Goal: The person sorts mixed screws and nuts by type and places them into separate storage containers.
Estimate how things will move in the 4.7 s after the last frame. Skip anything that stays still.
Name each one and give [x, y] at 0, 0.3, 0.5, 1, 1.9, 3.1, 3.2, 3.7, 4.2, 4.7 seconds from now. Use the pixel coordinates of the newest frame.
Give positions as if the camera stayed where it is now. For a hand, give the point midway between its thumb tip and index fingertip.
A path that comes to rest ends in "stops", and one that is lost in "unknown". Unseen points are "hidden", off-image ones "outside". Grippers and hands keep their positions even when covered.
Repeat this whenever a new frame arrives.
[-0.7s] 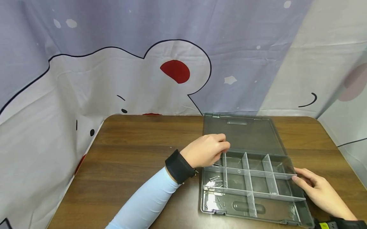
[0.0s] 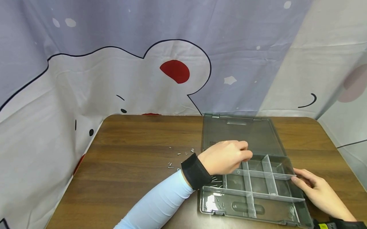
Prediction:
small silver nut: [192, 151] [192, 151] [192, 151] [192, 151] [191, 149] [206, 148] [215, 151] [241, 158] [238, 162] hidden
left hand: [242, 158] [245, 162] [233, 158] [202, 144] [188, 148] [200, 148] [208, 149] [232, 156] [241, 160] [219, 160]

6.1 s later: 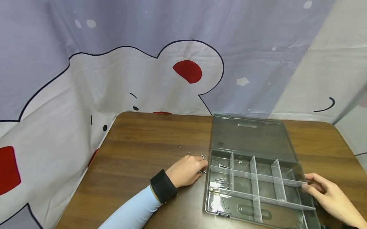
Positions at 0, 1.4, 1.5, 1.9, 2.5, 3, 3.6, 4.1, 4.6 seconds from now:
small silver nut: [201, 171] [229, 159] [235, 160] [246, 162] [247, 167] stops
small silver nut: hidden hidden hidden hidden hidden hidden [188, 170] [188, 170] [195, 164]
left hand: [200, 169] [225, 159] [231, 159] [241, 160] [247, 169] [205, 165] [187, 169] [186, 168] [192, 163]

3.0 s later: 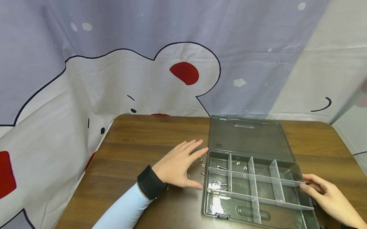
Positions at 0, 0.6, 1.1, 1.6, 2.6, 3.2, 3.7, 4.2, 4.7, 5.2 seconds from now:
small silver nut: hidden [186, 171] [186, 171] [193, 165] [240, 159] [242, 168] [244, 175] stops
left hand: [203, 167] [185, 171] [184, 170] [190, 164] [236, 157] [251, 166] [227, 160] [206, 154] [201, 163] [201, 166]

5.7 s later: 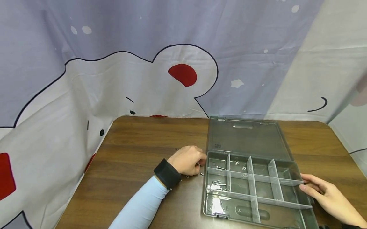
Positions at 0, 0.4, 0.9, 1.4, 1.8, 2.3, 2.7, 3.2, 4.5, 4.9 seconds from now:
small silver nut: [200, 164] [205, 158] [227, 160] [240, 163] [238, 163] [236, 174] stops
small silver nut: [188, 176] [188, 176] [188, 176] [188, 176] [188, 176] [188, 176] [188, 176] [188, 177] [210, 164] [232, 160]
left hand: [195, 164] [198, 158] [220, 159] [232, 162] [239, 164] [231, 167] [203, 168] [188, 178] [204, 163] [225, 159]

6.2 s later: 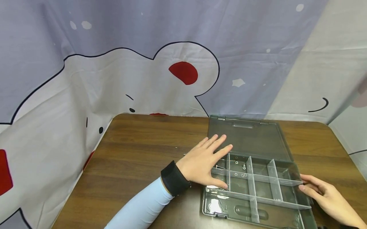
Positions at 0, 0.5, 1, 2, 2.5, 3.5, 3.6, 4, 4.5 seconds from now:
short silver screw: [185, 154] [185, 154] [185, 155] [186, 155] [215, 162] [240, 191] stops
left hand: [227, 164] [195, 154] [185, 154] [181, 154] [208, 160] [251, 184] [246, 181] [222, 165] [199, 154]

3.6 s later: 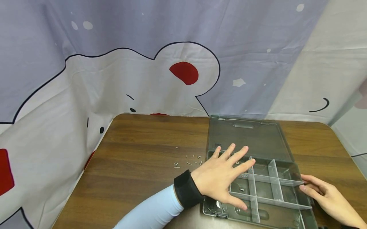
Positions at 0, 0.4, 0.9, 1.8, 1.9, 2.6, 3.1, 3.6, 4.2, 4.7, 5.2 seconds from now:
short silver screw: [199, 156] [199, 156] [199, 156] [202, 162] [202, 161] [212, 162] [242, 176] [240, 184] stops
left hand: [247, 181] [222, 165] [199, 154] [199, 162] [198, 162] [205, 162] [233, 173] [251, 185] [218, 169] [196, 161] [194, 160]

